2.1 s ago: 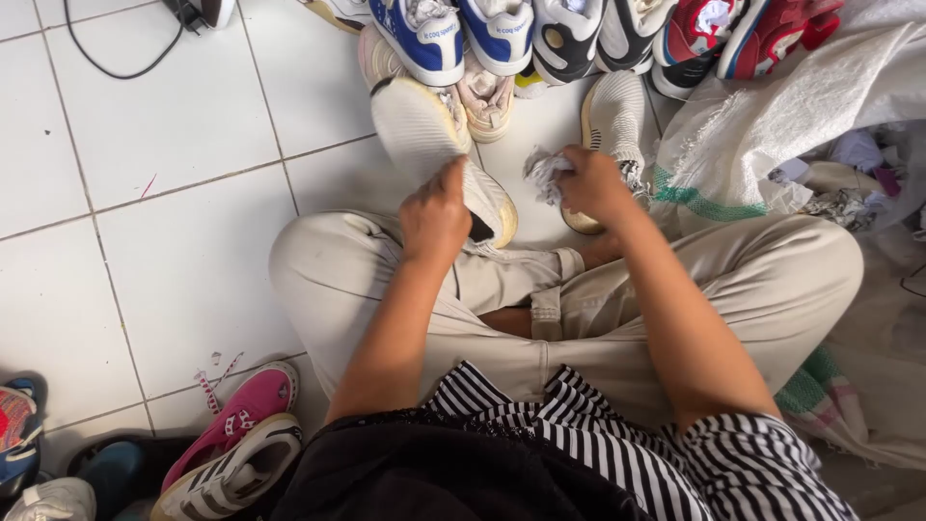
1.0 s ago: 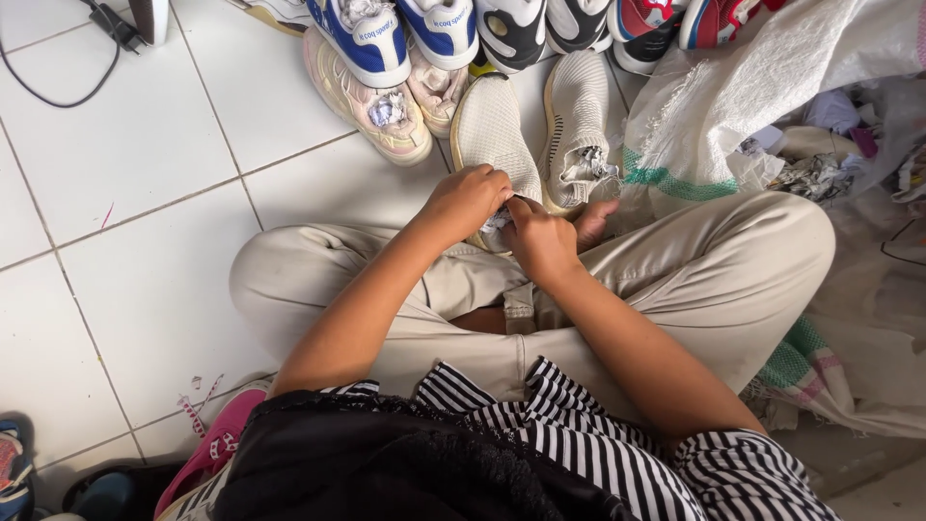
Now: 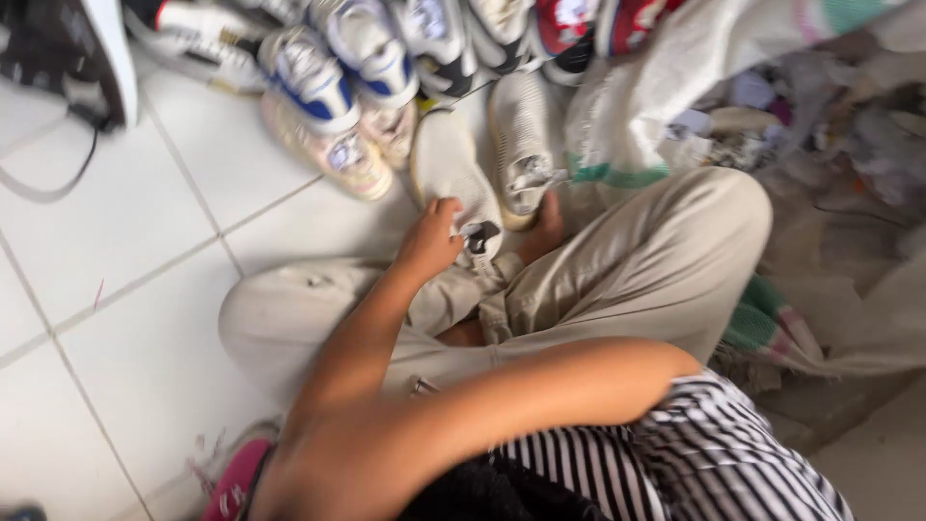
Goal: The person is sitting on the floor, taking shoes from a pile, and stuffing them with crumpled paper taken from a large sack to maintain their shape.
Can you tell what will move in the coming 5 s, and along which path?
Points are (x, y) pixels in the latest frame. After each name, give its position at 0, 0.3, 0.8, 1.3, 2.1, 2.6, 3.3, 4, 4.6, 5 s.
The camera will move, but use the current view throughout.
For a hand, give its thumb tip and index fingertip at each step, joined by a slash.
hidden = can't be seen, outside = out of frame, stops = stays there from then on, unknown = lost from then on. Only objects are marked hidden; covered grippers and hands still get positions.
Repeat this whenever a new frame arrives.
beige knit slip-on shoe: (454, 181) (452, 183) (458, 219) (453, 193) stops
cream paper wad: hidden hidden hidden hidden (711, 150) (712, 166) (729, 117) (456, 234) (459, 281) (470, 277)
crumpled bluish-white paper: hidden hidden hidden hidden hidden (759, 100) (819, 105) (784, 147) (751, 186) (751, 186)
left hand: (456, 236)/(459, 209) (453, 227)/(457, 208) (525, 175)/(518, 164) (758, 256)/(754, 262) (684, 148)/(679, 117) (715, 169)/(699, 150) (740, 102)/(716, 87) (438, 223)/(420, 209) (414, 236)/(438, 239) (422, 228)/(445, 232)
right hand: (302, 333)/(306, 333) (333, 277)/(330, 269) (578, 212)/(567, 190) (747, 67)/(819, 17) (719, 117)/(725, 106) (766, 106)/(766, 94) (814, 112)/(845, 109) (713, 173)/(741, 140) (458, 283)/(449, 283) (470, 272)/(464, 275)

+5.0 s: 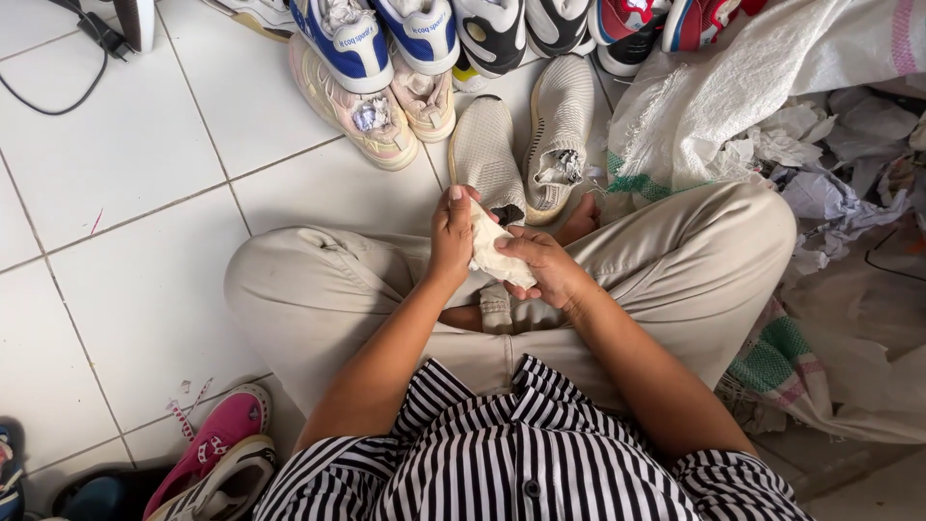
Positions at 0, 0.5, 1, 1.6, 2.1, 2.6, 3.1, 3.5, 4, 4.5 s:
beige knit slip-on shoe: (488, 159) (488, 159) (488, 161) (486, 154) (487, 153) (490, 152) (486, 155) (489, 150) (507, 158) (555, 152)
cream paper wad: (496, 249) (484, 236) (570, 154) (510, 214) (505, 211) (501, 209) hidden hidden hidden hidden
crumpled bluish-white paper: (822, 200) (822, 200) (822, 200) (822, 200) (822, 200) (822, 200) (822, 200) (822, 200) (822, 200) (809, 182)
left hand: (455, 187)/(478, 196) (463, 191)/(466, 186) (505, 225)/(484, 195) (468, 178)/(461, 175) (496, 197)/(489, 192) (486, 194)/(479, 189) (487, 195)/(479, 189) (488, 199)/(480, 191) (479, 200)/(473, 182) (664, 162)/(677, 132)
right hand: (499, 243)/(491, 245) (467, 277)/(480, 243) (548, 162)/(559, 167) (513, 228)/(522, 209) (509, 203)/(522, 184) (511, 224)/(516, 162) (512, 190)/(517, 156) (508, 191)/(503, 158) (499, 204)/(504, 170) (795, 217)/(834, 183)

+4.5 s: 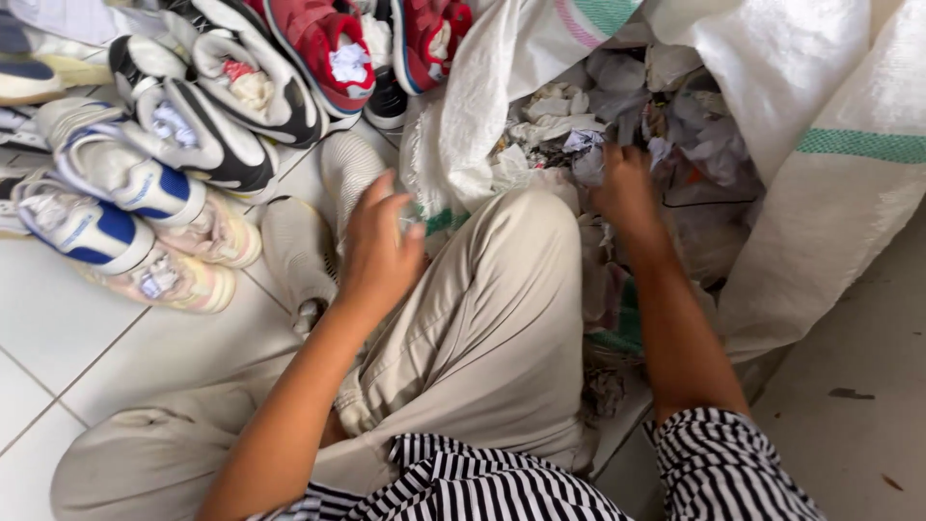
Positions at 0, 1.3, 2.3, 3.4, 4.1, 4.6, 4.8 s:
crumpled bluish-white paper: (589, 156) (306, 311) (313, 328) (309, 302) (311, 304) (305, 308) (302, 310)
left hand: (418, 222)/(408, 196) (305, 306)/(296, 289) (298, 307)/(298, 298) (302, 310)/(281, 290) (313, 312)/(280, 290) (338, 267)/(331, 232) (478, 194)/(506, 176)
right hand: (595, 190)/(608, 149) (316, 333)/(316, 287) (324, 337)/(320, 302) (325, 310)/(319, 276) (328, 311)/(321, 273) (604, 183)/(604, 164) (581, 191)/(580, 167)

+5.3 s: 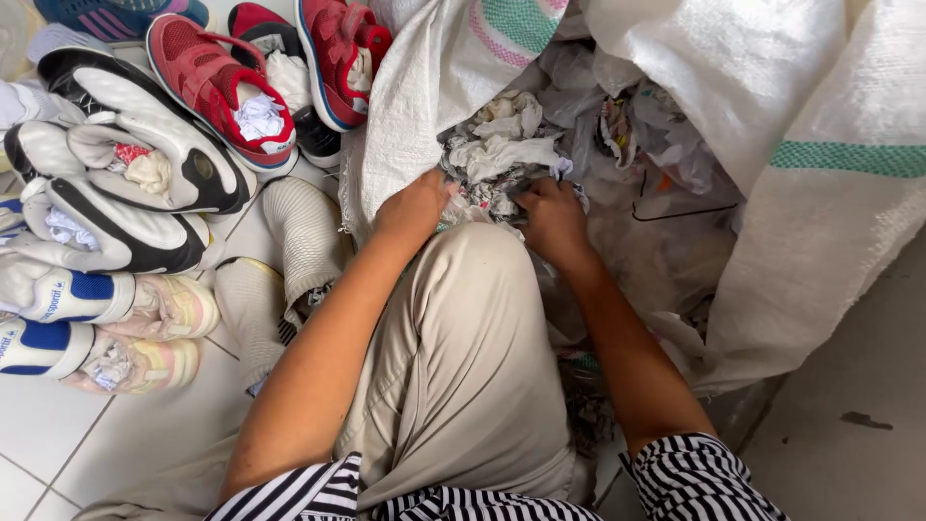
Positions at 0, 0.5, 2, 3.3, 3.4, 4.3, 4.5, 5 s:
white paper wad: hidden hidden (286, 340) hidden hidden (276, 401) (282, 396) (281, 404)
left hand: (453, 187)/(440, 185) (397, 206)/(398, 173) (244, 357)/(210, 337) (283, 429)/(291, 441) (281, 431)/(286, 438) (272, 424)/(265, 419) (267, 414)/(245, 397) (273, 400)/(262, 383)
right hand: (519, 227)/(519, 202) (529, 215)/(544, 158) (318, 368)/(308, 298) (286, 401)/(262, 407) (276, 403)/(254, 413) (267, 413)/(276, 376) (260, 389)/(289, 359) (258, 401)/(291, 367)

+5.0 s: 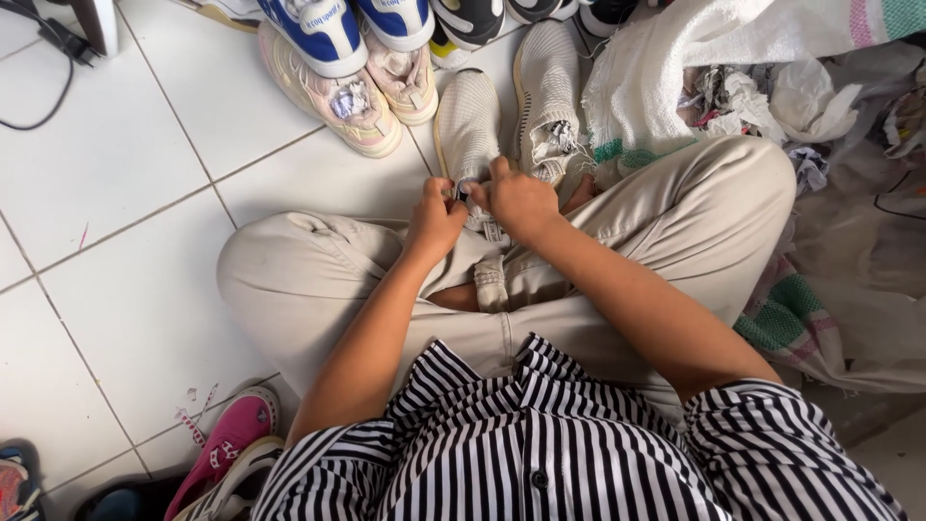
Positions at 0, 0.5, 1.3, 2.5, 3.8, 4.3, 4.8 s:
beige knit slip-on shoe: (470, 145) (470, 144) (473, 143) (474, 146) (493, 158) (438, 159) (112, 160)
beige knit slip-on shoe: (548, 101) (548, 101) (548, 101) (548, 101) (557, 107) (578, 68) (175, 94)
white paper wad: (479, 203) (488, 198) (491, 194) (489, 197) (505, 235) (436, 293) (113, 200)
left hand: (457, 202)/(446, 186) (479, 195)/(449, 181) (505, 185)/(458, 167) (487, 191)/(456, 162) (473, 204)/(475, 175) (407, 231)/(416, 206) (110, 218)/(85, 189)
right hand: (471, 186)/(500, 178) (500, 193)/(501, 183) (513, 201)/(511, 171) (508, 180)/(500, 163) (543, 165)/(576, 130) (567, 197)/(605, 117) (264, 106)/(207, 60)

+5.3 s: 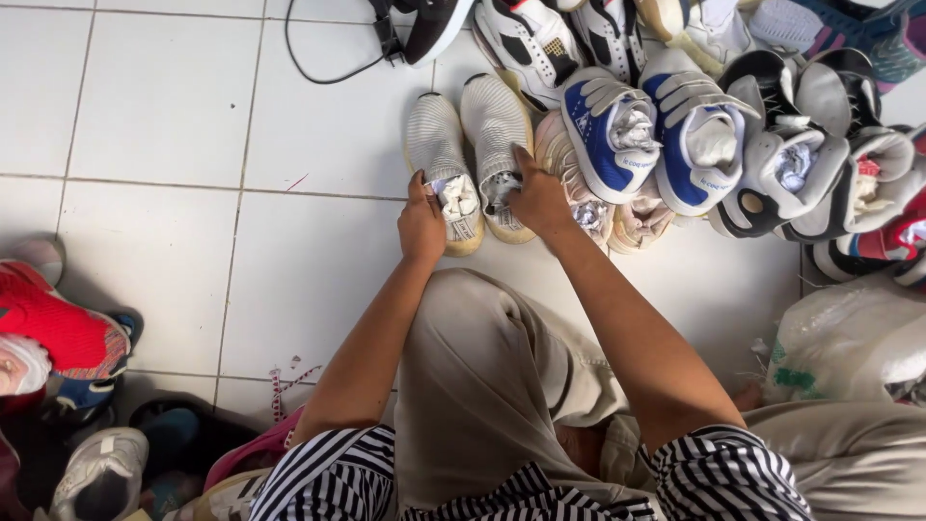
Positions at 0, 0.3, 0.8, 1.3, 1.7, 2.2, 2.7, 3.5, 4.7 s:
beige knit slip-on shoe: (441, 169) (446, 164) (438, 198) stops
beige knit slip-on shoe: (501, 152) (507, 146) (502, 175) stops
crumpled bluish-white paper: (437, 185) (431, 199) (418, 226) (403, 260) stops
white paper wad: (457, 197) (458, 192) (453, 230) stops
white sneaker with red heel: hidden hidden outside outside outside outside (304, 349) (224, 402) (224, 402)
pink and grey sandal: hidden hidden outside outside outside outside outside outside (285, 373)
white black-striped velcro sneaker: (224, 499) (224, 499) (224, 499) (224, 499) (224, 499) (224, 499) (224, 499) (284, 500) (343, 436)
left hand: (429, 191)/(421, 174) (427, 186)/(418, 166) (315, 393)/(313, 374) outside outside outside outside outside (203, 436)/(203, 412)
right hand: (512, 197)/(513, 148) (497, 207)/(531, 158) (445, 245)/(444, 210) outside outside outside/(136, 498) (370, 366)/(371, 352) (336, 511)/(281, 481) (374, 418)/(369, 410)

